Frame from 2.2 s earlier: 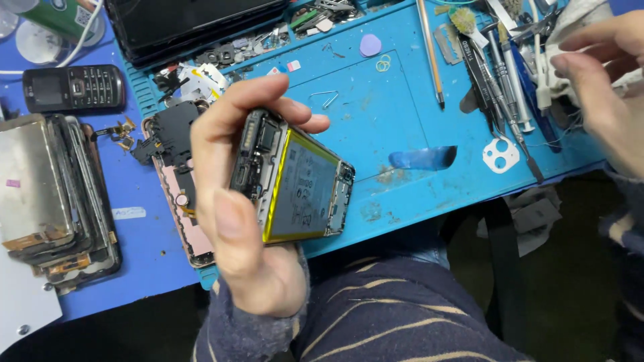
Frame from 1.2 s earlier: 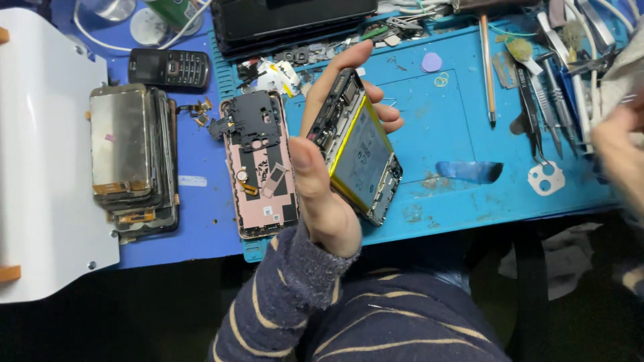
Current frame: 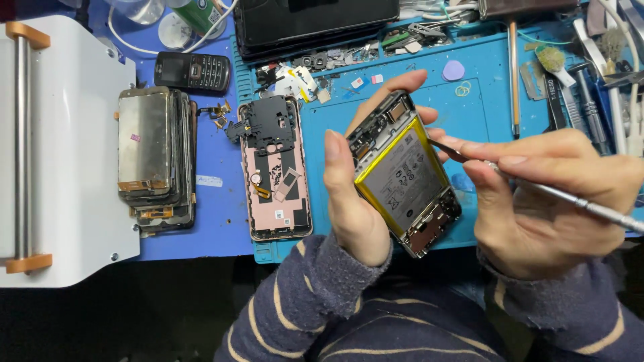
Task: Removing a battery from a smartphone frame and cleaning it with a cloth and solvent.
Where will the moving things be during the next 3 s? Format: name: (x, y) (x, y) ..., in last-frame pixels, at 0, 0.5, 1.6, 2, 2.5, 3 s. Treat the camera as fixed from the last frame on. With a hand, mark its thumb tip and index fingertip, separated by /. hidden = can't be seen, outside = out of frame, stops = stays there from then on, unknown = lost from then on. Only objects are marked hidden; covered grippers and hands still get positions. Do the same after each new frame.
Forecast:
opened smartphone frame with circuit board: (402, 175) (404, 180) (402, 194) (401, 191) (409, 198) (402, 187)
silver phone battery with yellow edges: (402, 177) (401, 181) (395, 186) (391, 173) (396, 172) (391, 159)
metal spatula pry tool: (543, 188) (544, 165) (534, 129) (547, 121) (536, 123) (484, 129)
left hand: (318, 131)/(406, 96) (319, 129)/(417, 89) (315, 110)/(407, 105) (304, 100)/(399, 78) (351, 106)/(393, 83) (358, 119)/(374, 88)
right hand: (479, 162)/(517, 158) (497, 146)/(529, 142) (478, 156)/(489, 143) (478, 152)/(481, 149) (479, 146)/(474, 146) (471, 142)/(467, 137)

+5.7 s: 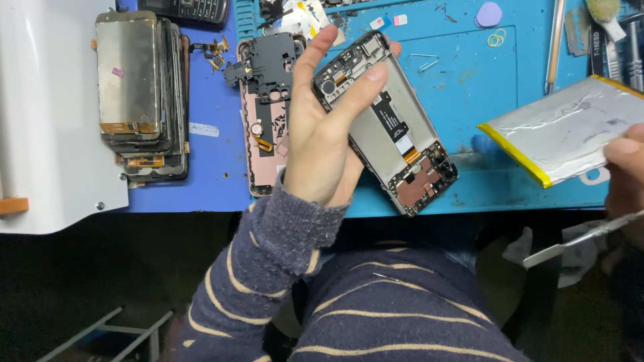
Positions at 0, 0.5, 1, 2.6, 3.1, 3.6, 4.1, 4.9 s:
opened smartphone frame with circuit board: (385, 126) (376, 125) (269, 81) hidden hidden outside outside outside
silver phone battery with yellow edges: (569, 131) (543, 136) (505, 145) (413, 122) stops
metal spatula pry tool: (594, 233) (573, 231) (541, 226) hidden hidden hidden hidden outside
left hand: (371, 77)/(340, 27) (326, 90)/(314, 30) (188, 78)/(143, 11) (334, 159)/(307, 104) (374, 164)/(376, 140) (371, 183)/(381, 166) (370, 179)/(386, 174) (389, 170)/(371, 88)

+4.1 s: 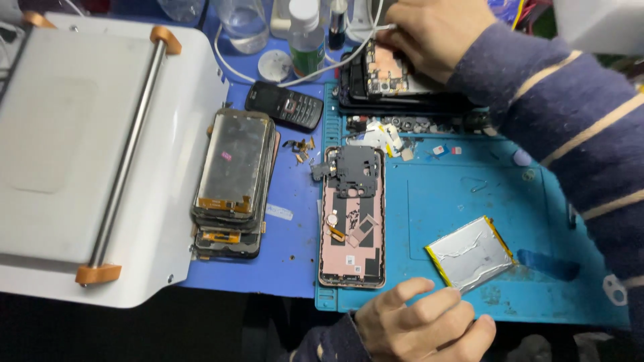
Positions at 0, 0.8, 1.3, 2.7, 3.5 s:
silver phone battery with yellow edges: (470, 254) (470, 254) (472, 280) (535, 301) (524, 305)
metal spatula pry tool: hidden outside (558, 294) (592, 248) (626, 281)
left hand: (464, 321)/(489, 323) (466, 307)/(467, 238) (532, 348)/(477, 282) outside/(473, 264) (502, 332)/(543, 261)
right hand: (384, 36)/(395, 27) outside/(621, 255) (518, 317)/(496, 280) (550, 270)/(534, 259) (582, 303)/(588, 261)

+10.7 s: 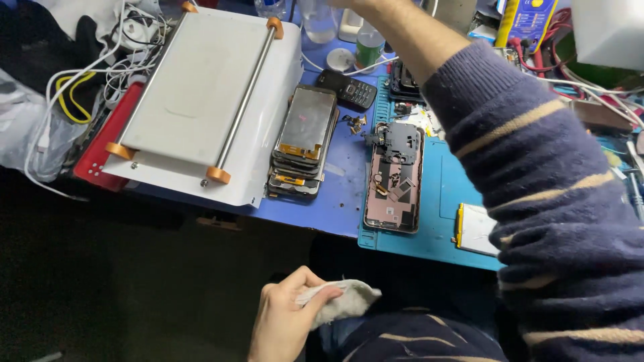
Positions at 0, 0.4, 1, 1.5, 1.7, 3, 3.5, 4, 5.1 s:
dirty white cloth: (342, 300) (327, 275) (276, 319) (275, 317) (274, 316) (283, 307) (319, 317) (346, 306) (564, 278)
clear spray bottle: hidden (461, 218) (356, 355) (354, 361) (352, 361) (365, 305) hidden hidden hidden
left hand: (330, 285)/(326, 287) (283, 271)/(302, 275) (250, 309)/(280, 287) (250, 309)/(280, 284) (248, 311)/(280, 281) (259, 298)/(287, 275) (301, 307)/(322, 283) (326, 293)/(348, 263) (569, 246)/(558, 240)

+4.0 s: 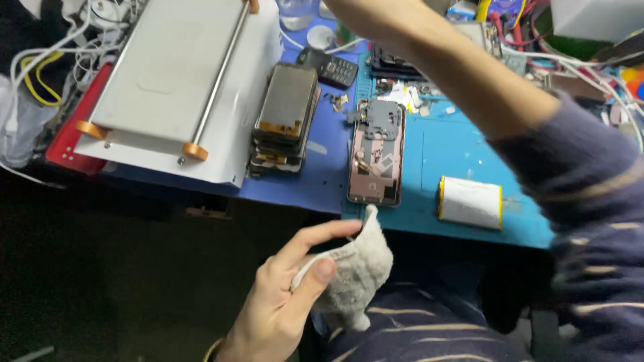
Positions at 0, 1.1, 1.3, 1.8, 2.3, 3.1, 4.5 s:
dirty white cloth: (352, 274) (567, 238) (593, 224) (568, 214) (557, 218) (522, 201) (529, 203)
left hand: (331, 261)/(352, 231) (574, 206)/(563, 201) (583, 238)/(568, 214) (551, 239)/(530, 223) (484, 185)/(486, 170) (472, 195)/(453, 151) (467, 191)/(451, 150)
right hand: outside/(292, 8) (595, 238)/(549, 218) (601, 230)/(575, 223) (568, 212)/(534, 220) (552, 227)/(540, 223) (531, 219)/(510, 200) (530, 208)/(530, 205)

